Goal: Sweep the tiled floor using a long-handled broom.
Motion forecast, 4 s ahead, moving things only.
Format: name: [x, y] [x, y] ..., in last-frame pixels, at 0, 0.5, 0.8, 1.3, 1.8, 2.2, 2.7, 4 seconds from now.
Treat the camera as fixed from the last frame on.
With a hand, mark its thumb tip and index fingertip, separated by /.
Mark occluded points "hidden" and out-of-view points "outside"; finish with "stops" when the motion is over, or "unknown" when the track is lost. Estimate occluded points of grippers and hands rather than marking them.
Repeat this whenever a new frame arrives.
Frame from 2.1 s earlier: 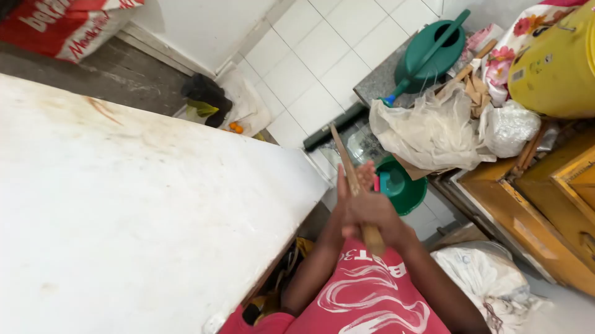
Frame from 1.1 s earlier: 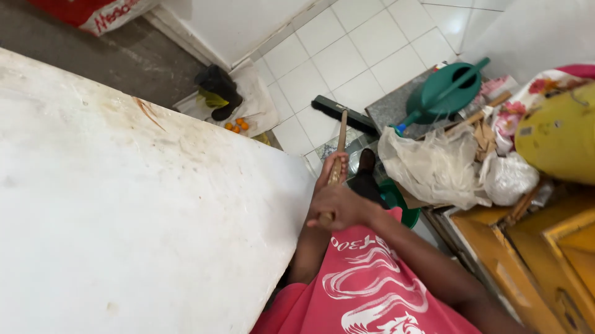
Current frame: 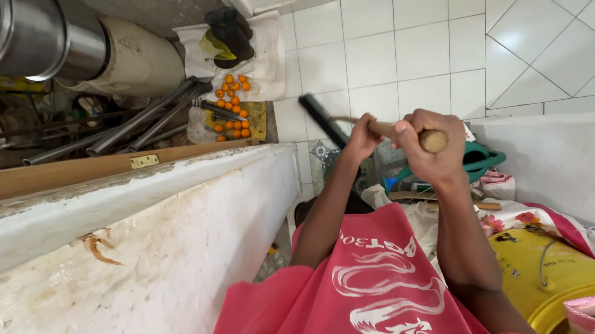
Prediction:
wooden-handled broom with dark green head: [351, 120] [368, 85] [320, 94] [305, 91] [351, 82] [319, 72] [311, 57] [343, 18]
left hand: [373, 116]/[376, 121] [379, 127]/[382, 98] [353, 90]/[356, 97] [339, 76]/[340, 82] [382, 89]/[381, 98] [355, 70]/[357, 76] [340, 69]/[341, 76] [378, 44]/[375, 50]
right hand: [397, 122]/[415, 145] [336, 158]/[352, 153] [346, 90]/[366, 97] [344, 3]/[350, 35] [343, 109]/[361, 105] [403, 6]/[409, 20] outside/[389, 0] outside

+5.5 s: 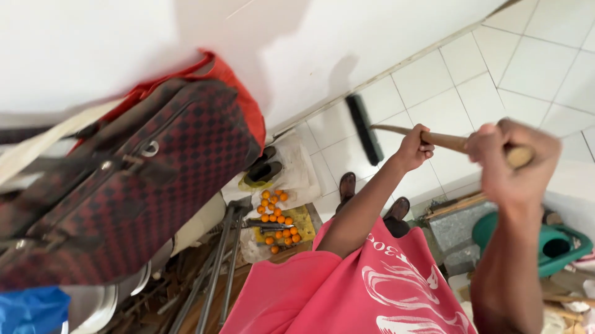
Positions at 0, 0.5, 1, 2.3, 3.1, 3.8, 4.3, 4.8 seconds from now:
wooden-handled broom with dark green head: [402, 131] [482, 156] [469, 247] [455, 257] [466, 225] [455, 249] [478, 250] [447, 258]
left hand: [426, 130]/[420, 137] [484, 167]/[476, 177] [493, 265]/[488, 279] [437, 265]/[428, 269] [434, 230]/[428, 233] [431, 258]/[422, 261] [461, 259]/[453, 262] [431, 269]/[425, 271]
right hand: [482, 127]/[479, 163] [509, 264]/[519, 276] outside outside [440, 329]/[416, 326] outside outside outside

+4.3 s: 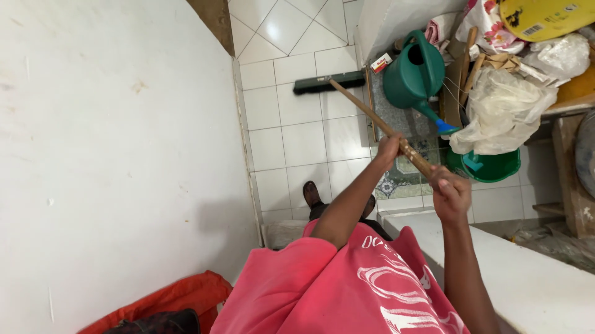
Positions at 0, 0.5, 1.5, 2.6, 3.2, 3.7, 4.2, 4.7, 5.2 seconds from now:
wooden-handled broom with dark green head: [383, 126] [381, 154] [334, 154] [253, 126] [246, 96] [248, 39] outside [300, 28] [331, 27]
left hand: [401, 134]/[404, 140] [403, 163]/[405, 168] [356, 157]/[356, 158] [277, 135]/[279, 140] [268, 118]/[271, 124] [271, 70]/[273, 73] [280, 25]/[284, 28] [334, 64]/[337, 72] [352, 66]/[352, 69]
right hand: [443, 185]/[444, 197] [453, 223]/[446, 234] [394, 219]/[403, 217] [224, 220]/[232, 217] [214, 150]/[235, 145] [224, 82]/[239, 83] [247, 24]/[261, 33] outside/[306, 17] outside/[357, 29]

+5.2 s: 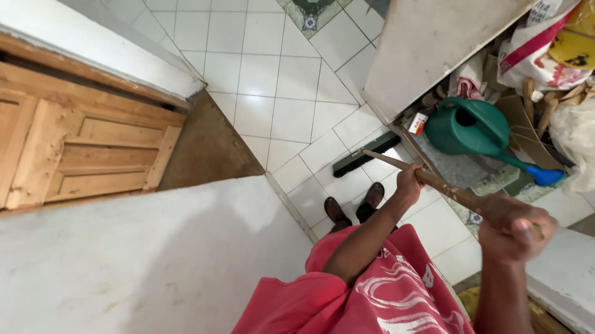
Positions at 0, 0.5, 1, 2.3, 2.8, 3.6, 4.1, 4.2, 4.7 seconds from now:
wooden-handled broom with dark green head: [401, 165] [395, 142] [363, 112] [344, 108] [313, 99] [259, 97] [254, 114] [262, 132] [224, 122]
left hand: [417, 162]/[418, 164] [407, 154]/[409, 156] [378, 124]/[380, 128] [361, 110]/[365, 114] [342, 102]/[346, 106] [283, 104]/[286, 108] [291, 114]/[295, 116] [298, 127]/[302, 130] [261, 125]/[266, 127]
right hand: [520, 221]/[502, 232] [515, 205]/[504, 219] [450, 169]/[450, 179] [389, 141]/[393, 152] [415, 88]/[419, 120] [270, 129]/[276, 133] [303, 156]/[314, 173] [311, 163]/[323, 181] [224, 160]/[247, 171]

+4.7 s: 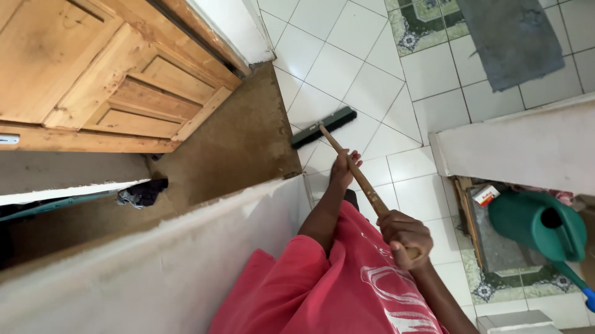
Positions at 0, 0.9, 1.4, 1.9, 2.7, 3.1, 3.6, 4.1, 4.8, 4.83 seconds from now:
wooden-handled broom with dark green head: [337, 147] [359, 87] [400, 115] [412, 68] [519, 79] [491, 41] outside outside outside outside
left hand: [349, 149]/[351, 151] [369, 101]/[369, 102] [407, 132]/[405, 134] [415, 88]/[414, 94] [513, 102]/[513, 110] [485, 68]/[485, 75] [461, 21]/[458, 27] [446, 29]/[446, 33] outside outside
right hand: [391, 238]/[397, 248] [377, 141]/[377, 149] [468, 193]/[449, 201] [439, 112]/[439, 123] outside outside/[583, 88] [498, 16]/[488, 23] outside outside outside

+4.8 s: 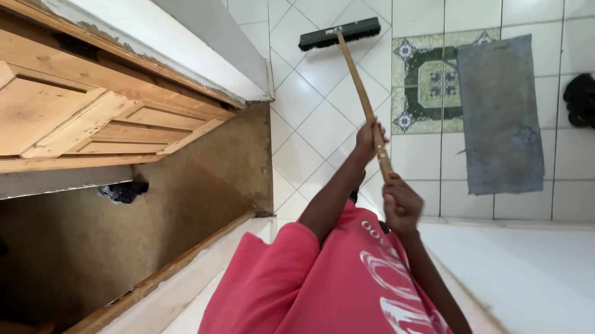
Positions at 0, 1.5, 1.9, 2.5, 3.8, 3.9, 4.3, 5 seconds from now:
wooden-handled broom with dark green head: [367, 109] [282, 114] [280, 104] [294, 122] [424, 150] [432, 146] [434, 99] [494, 32]
left hand: [375, 116]/[379, 124] [309, 128]/[308, 130] [303, 116]/[304, 121] [329, 141]/[329, 145] [438, 170]/[437, 176] [444, 166]/[443, 172] [435, 119]/[435, 123] [478, 65]/[478, 69]
right hand: [386, 192]/[384, 195] [270, 205]/[273, 216] [263, 163]/[264, 167] [268, 195]/[272, 203] [530, 221]/[489, 239] [553, 227]/[510, 243] [499, 185]/[486, 189] outside/[594, 132]

